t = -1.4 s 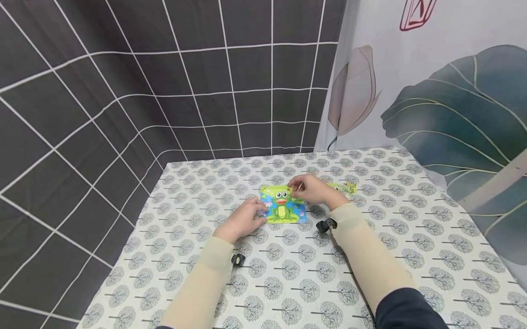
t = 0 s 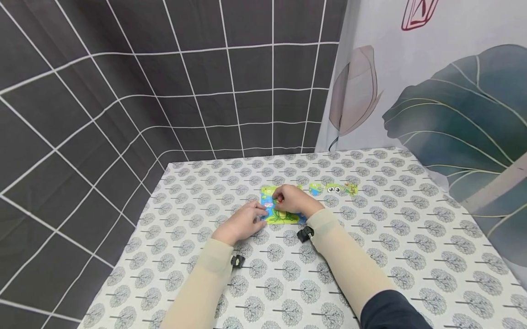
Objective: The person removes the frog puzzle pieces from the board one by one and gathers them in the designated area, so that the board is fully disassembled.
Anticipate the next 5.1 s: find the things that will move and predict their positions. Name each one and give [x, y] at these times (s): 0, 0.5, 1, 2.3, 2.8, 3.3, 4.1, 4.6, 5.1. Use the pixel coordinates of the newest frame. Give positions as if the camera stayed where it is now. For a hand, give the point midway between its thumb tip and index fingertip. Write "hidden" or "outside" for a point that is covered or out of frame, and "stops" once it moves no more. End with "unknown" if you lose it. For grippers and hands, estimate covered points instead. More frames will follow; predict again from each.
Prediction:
blue puzzle piece with pink lotus: [268, 203] [268, 202] [269, 202] [269, 202] [270, 202] [278, 200] [299, 200] [310, 200] [314, 202]
right hand: [277, 204] [277, 204] [278, 204] [279, 201] [279, 201] [287, 199] [309, 200] [320, 200] [326, 202]

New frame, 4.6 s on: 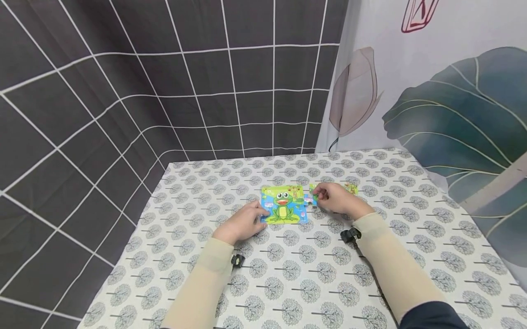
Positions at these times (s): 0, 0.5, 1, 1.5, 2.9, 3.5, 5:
left hand: [272, 220] [272, 221] [272, 220] [272, 220] [279, 219] [286, 224] [286, 225]
right hand: [320, 200] [326, 202] [326, 203] [326, 203] [310, 199] [295, 201] [291, 203]

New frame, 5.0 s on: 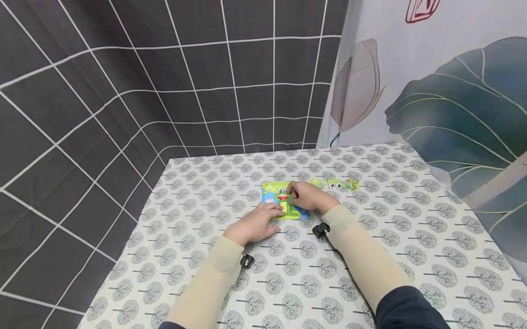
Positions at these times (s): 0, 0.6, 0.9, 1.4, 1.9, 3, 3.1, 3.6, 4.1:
frog mouth puzzle piece: [283, 199] [283, 199] [284, 199] [285, 198] [285, 198] [299, 196] [302, 196] [316, 196] [328, 197]
right hand: [291, 199] [292, 197] [292, 196] [294, 196] [294, 196] [309, 193] [311, 193] [326, 196] [337, 196]

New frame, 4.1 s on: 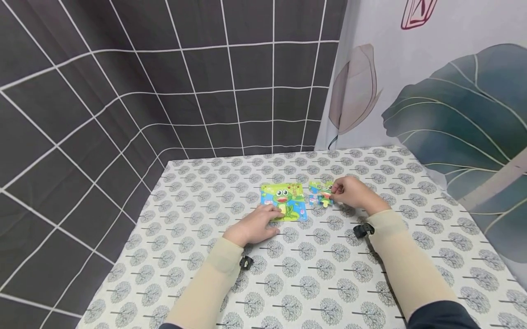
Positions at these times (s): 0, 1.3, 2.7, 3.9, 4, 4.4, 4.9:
right hand: [336, 197] [344, 199] [340, 196] [312, 196] [310, 196] [304, 199] [302, 201]

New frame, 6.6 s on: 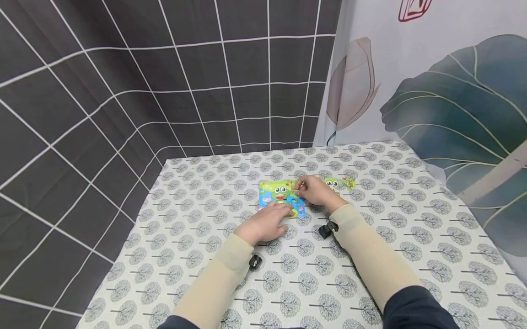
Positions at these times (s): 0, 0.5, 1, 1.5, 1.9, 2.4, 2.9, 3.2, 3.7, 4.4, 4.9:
blue and green puzzle piece: [294, 199] [294, 198] [294, 197] [302, 193] [315, 192] [330, 193] [343, 195] [347, 197] [351, 198] stops
right hand: [300, 193] [301, 190] [301, 190] [310, 186] [324, 185] [340, 187] [352, 189] [357, 192] stops

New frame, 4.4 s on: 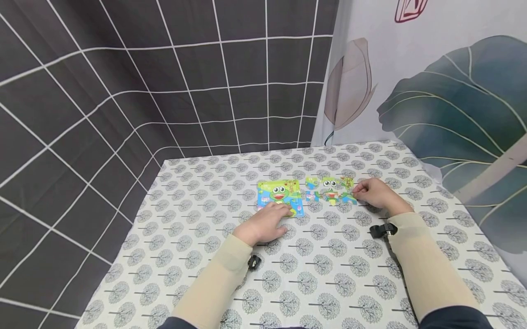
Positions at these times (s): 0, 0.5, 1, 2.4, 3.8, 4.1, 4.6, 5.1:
left hand: [295, 222] [295, 221] [293, 221] [264, 208] stops
right hand: [358, 195] [355, 193] [344, 190] [282, 205] [274, 208] stops

